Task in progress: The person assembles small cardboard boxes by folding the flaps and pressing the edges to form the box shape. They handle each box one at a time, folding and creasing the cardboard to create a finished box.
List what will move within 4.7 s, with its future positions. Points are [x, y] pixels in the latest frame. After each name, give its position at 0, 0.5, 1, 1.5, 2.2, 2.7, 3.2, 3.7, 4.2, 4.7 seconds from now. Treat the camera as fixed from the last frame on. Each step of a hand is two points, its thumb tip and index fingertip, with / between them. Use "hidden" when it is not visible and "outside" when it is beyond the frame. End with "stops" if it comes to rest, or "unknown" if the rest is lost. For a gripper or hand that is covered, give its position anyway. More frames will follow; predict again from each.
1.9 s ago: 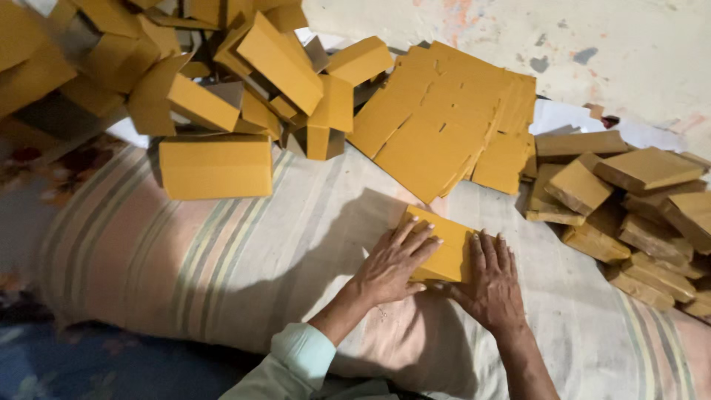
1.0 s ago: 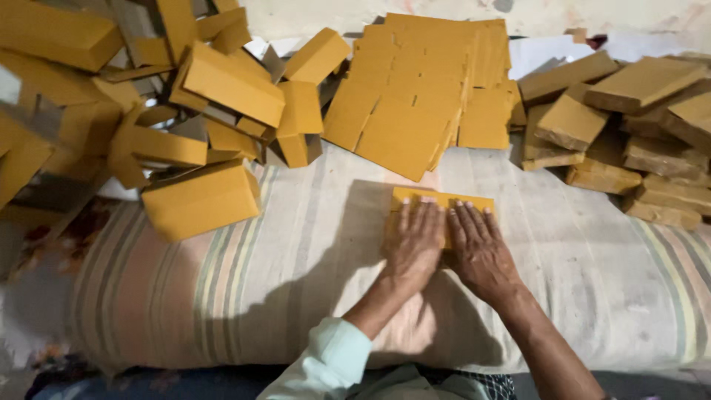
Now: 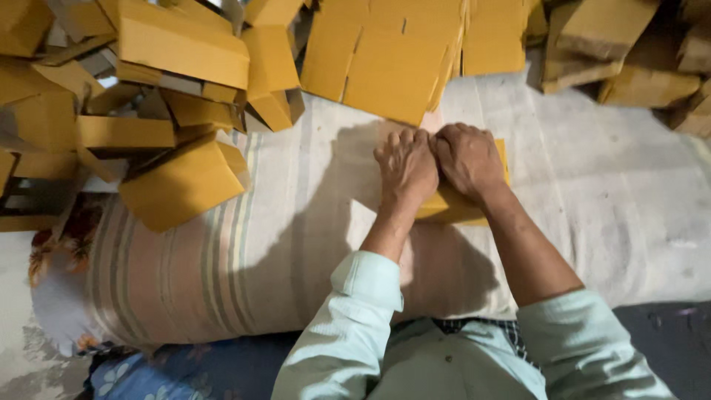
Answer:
left hand: [428, 145]/[423, 142] [428, 134]/[418, 141] [427, 134]/[415, 148] [437, 155]/[431, 127] [418, 218]/[415, 154] [441, 187]/[443, 148] [433, 186]/[435, 147] [437, 171]/[422, 142] [428, 131]/[422, 138] [421, 126]/[415, 145]
right hand: [439, 141]/[442, 143] [456, 131]/[469, 154] [470, 143]/[478, 146] [439, 196]/[467, 145] [434, 220]/[456, 141] [445, 198]/[455, 148] [448, 198]/[448, 158] [448, 187]/[451, 160] [448, 141]/[454, 140] [439, 142]/[445, 144]

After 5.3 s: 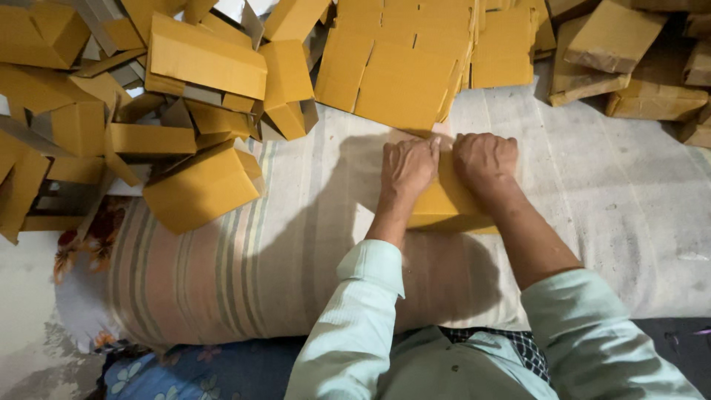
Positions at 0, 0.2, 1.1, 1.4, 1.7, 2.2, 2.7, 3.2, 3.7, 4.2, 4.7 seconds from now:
left hand: [436, 140]/[428, 155] [433, 138]/[425, 155] [450, 173]/[434, 139] [430, 215]/[438, 170] [432, 222]/[419, 169] [443, 177]/[429, 148] [481, 157]/[468, 136] [427, 148]/[419, 151] [425, 147]/[421, 146] [428, 145]/[419, 147] [419, 160]/[408, 176]
right hand: [463, 142]/[473, 150] [444, 144]/[451, 149] [457, 229]/[486, 155] [436, 217]/[446, 161] [445, 222]/[474, 157] [461, 190]/[478, 152] [479, 188]/[497, 152] [476, 191]/[498, 155] [434, 148]/[439, 150] [483, 156]/[494, 148] [496, 160]/[514, 175]

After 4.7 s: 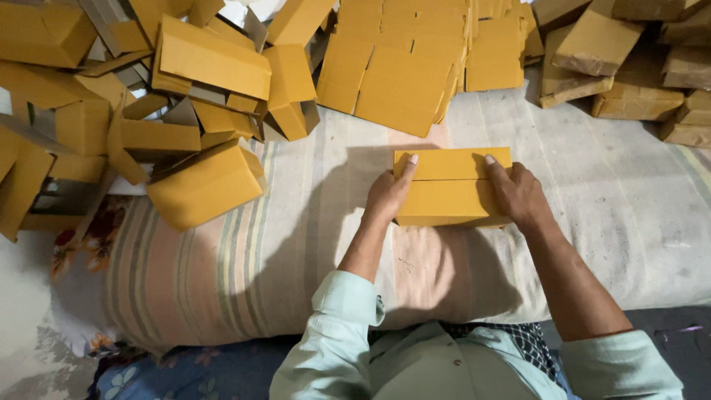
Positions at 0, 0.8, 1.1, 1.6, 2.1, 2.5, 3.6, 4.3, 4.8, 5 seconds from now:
small yellow cardboard box: [452, 187] [446, 171] [448, 175] [446, 176] [446, 178] [446, 179] [447, 186] [451, 192] [446, 200] [451, 204]
left hand: [416, 160]/[405, 177] [423, 199]/[416, 177] [418, 183]/[415, 171] [414, 179]/[385, 148] [417, 182]/[415, 158] [426, 161]/[413, 144] [425, 164]/[411, 145] [429, 171]/[417, 166] [432, 185]/[418, 165] [433, 192]/[415, 173]
right hand: [491, 159]/[507, 175] [502, 197]/[502, 192] [485, 185]/[495, 176] [478, 180]/[524, 139] [471, 179]/[478, 156] [428, 173]/[434, 141] [432, 172]/[444, 147] [459, 172]/[471, 147] [445, 189]/[455, 158] [460, 187]/[475, 159]

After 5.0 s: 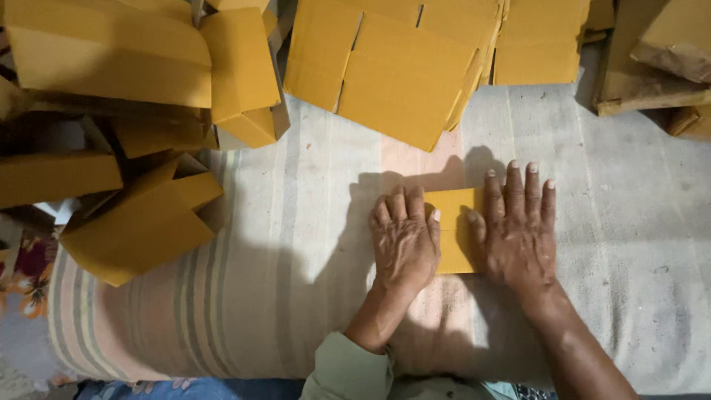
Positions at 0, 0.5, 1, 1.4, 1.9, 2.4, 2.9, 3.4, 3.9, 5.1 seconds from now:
small yellow cardboard box: [458, 230] [454, 231] [461, 225] [464, 221] [455, 213] [456, 213] [456, 206] [458, 204] [461, 216] [458, 206]
left hand: [437, 213]/[416, 186] [441, 208]/[424, 177] [438, 206]/[420, 173] [441, 204]/[421, 168] [425, 189]/[408, 158] [428, 186]/[402, 156] [440, 155]/[427, 158] [434, 163]/[428, 166] [458, 259]/[444, 196] [436, 217]/[412, 178]
right hand: [471, 210]/[494, 170] [467, 210]/[482, 179] [443, 204]/[461, 169] [484, 198]/[511, 160] [478, 190]/[500, 155] [471, 182]/[501, 146] [463, 159]/[478, 164] [444, 163]/[453, 169] [453, 238]/[482, 174] [484, 231]/[506, 188]

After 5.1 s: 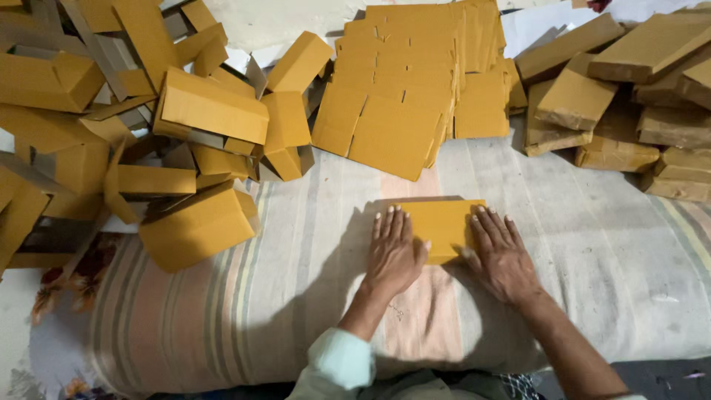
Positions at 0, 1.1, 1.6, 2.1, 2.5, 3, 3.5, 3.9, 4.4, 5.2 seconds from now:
left hand: [425, 239]/[405, 210] [432, 215]/[407, 205] [420, 211]/[407, 199] [429, 214]/[407, 201] [423, 208]/[404, 194] [430, 216]/[403, 200] [422, 210]/[405, 198] [429, 213]/[405, 201] [422, 210]/[405, 196] [430, 211]/[403, 199]
right hand: [465, 251]/[477, 216] [449, 215]/[472, 197] [455, 213]/[469, 196] [451, 213]/[471, 195] [456, 211]/[470, 194] [448, 212]/[472, 194] [452, 211]/[473, 195] [445, 214]/[475, 198] [461, 210]/[471, 199] [448, 213]/[476, 205]

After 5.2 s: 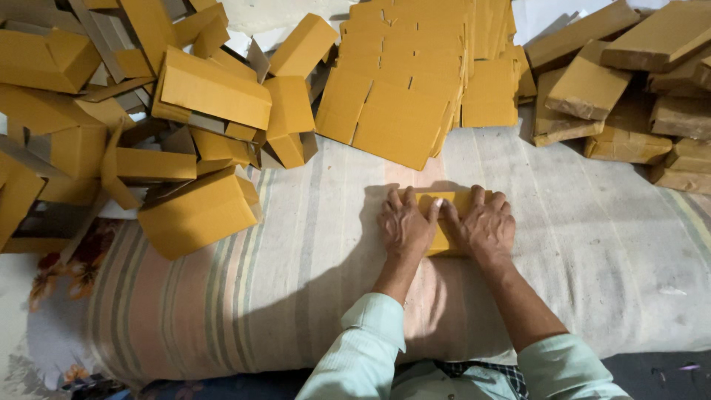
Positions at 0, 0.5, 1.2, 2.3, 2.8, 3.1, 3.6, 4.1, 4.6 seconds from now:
small yellow cardboard box: [446, 223] [447, 224] [446, 222] [445, 239] stops
left hand: [434, 202]/[406, 189] [424, 200]/[410, 187] [439, 210]/[387, 190] [413, 288]/[404, 245] [430, 208]/[413, 195] [438, 223]/[409, 204] [427, 212]/[415, 209] [424, 204]/[414, 209] [430, 217]/[421, 196]
right hand: [452, 204]/[480, 196] [462, 197]/[480, 190] [457, 206]/[501, 195] [498, 270]/[485, 236] [448, 213]/[466, 197] [456, 216]/[479, 204] [458, 216]/[473, 210] [448, 209]/[453, 205] [453, 229]/[472, 200]

